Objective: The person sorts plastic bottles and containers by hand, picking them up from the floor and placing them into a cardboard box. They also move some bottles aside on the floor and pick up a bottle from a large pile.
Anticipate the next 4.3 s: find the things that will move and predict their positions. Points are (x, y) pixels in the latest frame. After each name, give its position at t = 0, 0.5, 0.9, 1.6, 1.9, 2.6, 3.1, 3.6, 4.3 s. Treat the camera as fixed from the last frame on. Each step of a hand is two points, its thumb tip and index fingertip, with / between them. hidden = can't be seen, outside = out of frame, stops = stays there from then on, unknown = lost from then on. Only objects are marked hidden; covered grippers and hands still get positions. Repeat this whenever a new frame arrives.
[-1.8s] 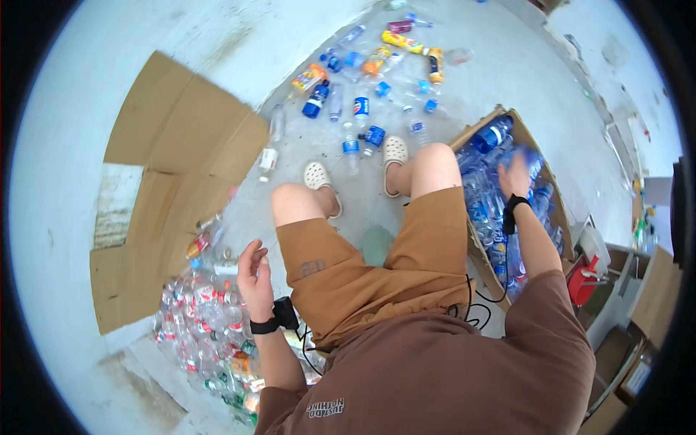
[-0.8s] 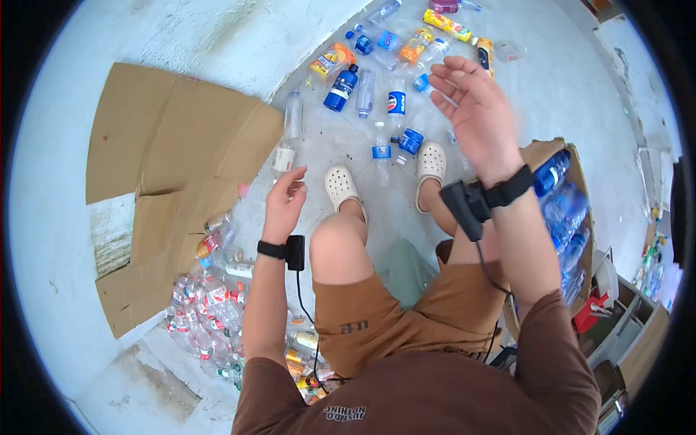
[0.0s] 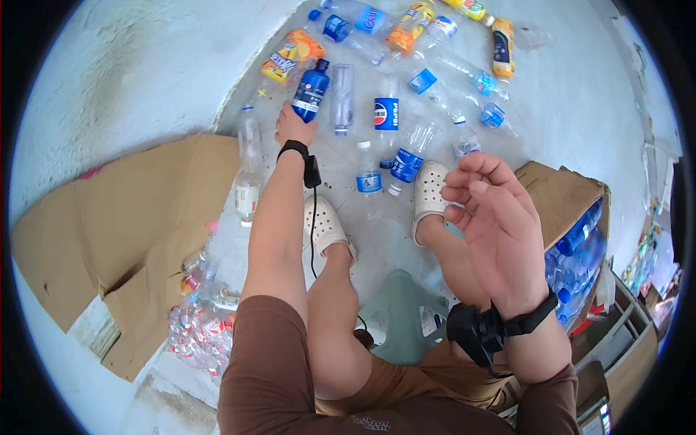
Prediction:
dark blue bottle: (310, 92) (293, 162) outside (582, 314) (558, 291) (595, 299) (591, 284) stops
left hand: (314, 123)/(286, 103) (292, 210)/(272, 174) (289, 419)/(263, 428) (274, 422)/(247, 415) (279, 421)/(255, 411) (282, 414)/(258, 402) (278, 407)/(254, 399) (280, 405)/(258, 395) (308, 263)/(302, 237)
right hand: (481, 184)/(467, 162) (439, 225)/(429, 184) outside (583, 352)/(587, 338) (556, 326)/(557, 316) (582, 321)/(583, 319) (584, 305)/(579, 306) (589, 380)/(588, 374) (534, 243)/(525, 235)

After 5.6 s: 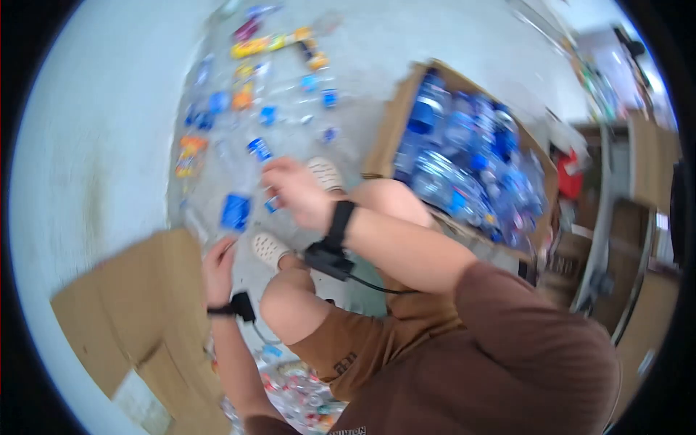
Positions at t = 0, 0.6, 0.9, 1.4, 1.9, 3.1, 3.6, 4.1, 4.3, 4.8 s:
clear bottle with wide blue label and white cap: (237, 207) (429, 256) (549, 173) (527, 159) (514, 161) (508, 164) hidden hidden hidden hidden
left hand: (232, 251)/(232, 243) (331, 387)/(318, 378) (290, 401)/(268, 391) (290, 405)/(269, 394) (292, 397)/(271, 387) (282, 392)/(262, 385) (252, 361)/(234, 350) (242, 243)/(238, 227) (277, 201)/(277, 186) (286, 184)/(288, 173)
right hand: (265, 177)/(264, 171) (462, 304)/(421, 250) (558, 178)/(547, 171) (521, 178)/(534, 165) (507, 184)/(508, 184) (523, 155)/(528, 140) (330, 175)/(316, 153) (278, 148)/(275, 139) (273, 150)/(271, 143) (258, 162)/(253, 156)

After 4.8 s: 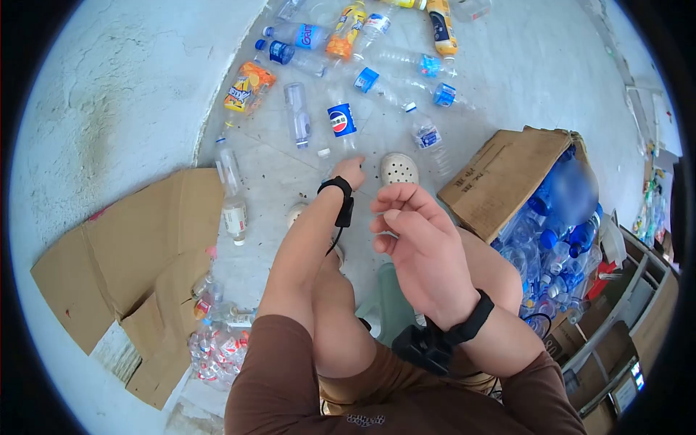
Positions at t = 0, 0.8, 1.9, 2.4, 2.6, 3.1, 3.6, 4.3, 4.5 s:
Pepsi bottle: (341, 121) (335, 349) (545, 269) stops
clear water bottle with light blue label and white cap: (333, 179) (333, 179) (333, 179) (333, 179) (333, 179) (333, 179) (333, 179) (290, 349) (333, 416)
left hand: (358, 171)/(362, 157) (329, 419)/(333, 409) (302, 425)/(287, 414) (304, 423)/(291, 414) (302, 420)/(290, 413) (286, 310)/(280, 292) (352, 231)/(353, 208) (287, 403)/(295, 403) outside
right hand: (395, 214)/(387, 194) (365, 434)/(345, 386) (542, 303)/(564, 280) (545, 350)/(551, 334) (528, 387)/(531, 376) (487, 237)/(472, 225) (455, 227)/(441, 213) (375, 396)/(360, 364) outside/(389, 434)

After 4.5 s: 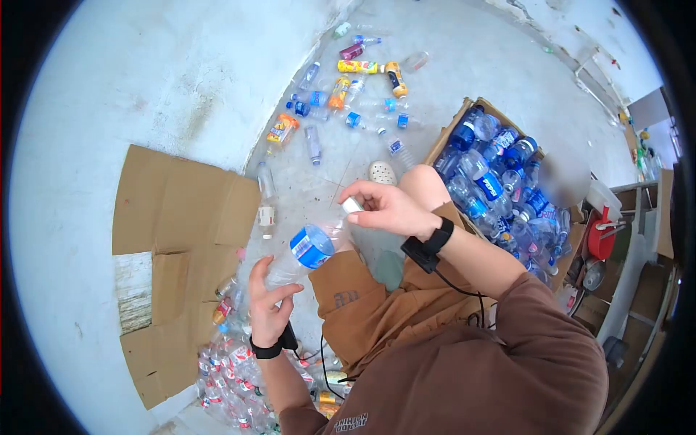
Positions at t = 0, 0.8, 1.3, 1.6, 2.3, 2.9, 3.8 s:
clear water bottle with light blue label and white cap: (311, 247) (575, 241) (559, 224) (557, 209) stops
left hand: (287, 297)/(297, 289) (297, 288)/(291, 269) (288, 293)/(282, 277) (285, 298)/(279, 281) (284, 297)/(278, 283) (299, 227)/(297, 216) (317, 175)/(317, 158)
right hand: (351, 219)/(341, 201) (566, 268)/(567, 269) (555, 248)/(556, 250) (551, 227)/(546, 232) (547, 182)/(537, 177) (365, 134)/(360, 138) (384, 130)/(390, 131)

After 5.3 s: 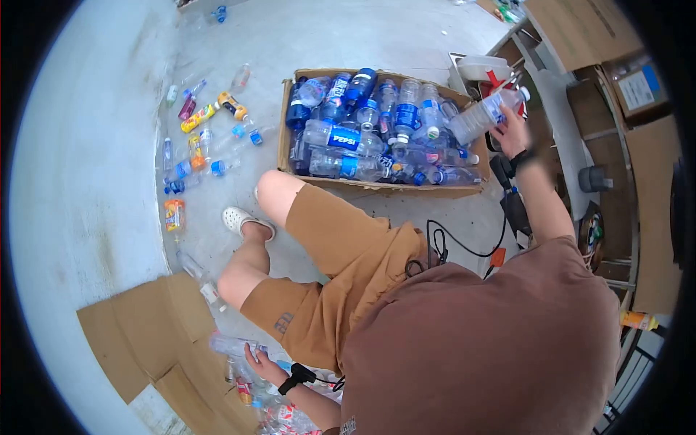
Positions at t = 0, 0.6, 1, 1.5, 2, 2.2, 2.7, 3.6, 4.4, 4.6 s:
ribbed clear bottle with white and blue label: (488, 114) (443, 144) (442, 144) (444, 142) (444, 142) (444, 142) (444, 142) (444, 142) hidden hidden
slim clear bottle with pale purple tint: (236, 346) (228, 345) (223, 347) (197, 289) (431, 134) (485, 115) (474, 126) (475, 128) hidden hidden
left hand: (257, 351)/(247, 344) (252, 352)/(241, 343) (247, 353)/(235, 345) (235, 335)/(222, 317) (348, 262)/(341, 218) (257, 309)/(228, 287) (267, 362)/(246, 355) (274, 359)/(256, 354) (280, 367)/(264, 364) (274, 358)/(260, 355)
right hand: (503, 105)/(500, 105) (448, 128)/(464, 123) (445, 138)/(464, 131) (425, 145)/(421, 131) (440, 141)/(424, 131) (479, 117)/(485, 121) (473, 139)/(483, 121) (476, 123)/(493, 116) (366, 114)/(357, 106) (268, 175)/(260, 172)

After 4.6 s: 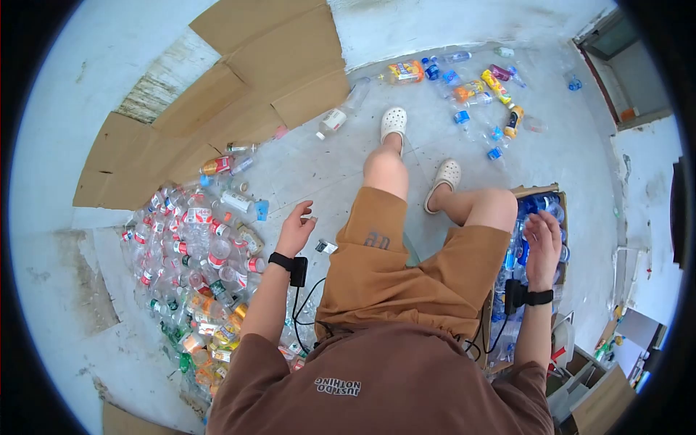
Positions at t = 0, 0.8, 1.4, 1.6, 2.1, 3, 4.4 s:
clear bottle with blue band label and white cap: (463, 120) (463, 120) (463, 120) (460, 122) (526, 120) (464, 111) (464, 78)
yellow bottle with white cap: (497, 87) (497, 87) (497, 87) (497, 87) (497, 87) (497, 87) (449, 77)
slim bottle with orange and yellow label: (470, 90) (470, 90) (470, 90) (470, 90) (470, 90) (449, 82) (438, 62)
left hand: (314, 220)/(310, 202) (359, 133)/(358, 123) (450, 113)/(451, 97) (450, 122)/(451, 107) (453, 129)/(455, 114) unknown
right hand: (544, 223)/(541, 213) (458, 117)/(452, 122) (462, 137)/(477, 129) (460, 140)/(472, 134) (521, 129)/(534, 137) (479, 122)/(480, 115) (468, 82)/(478, 81)

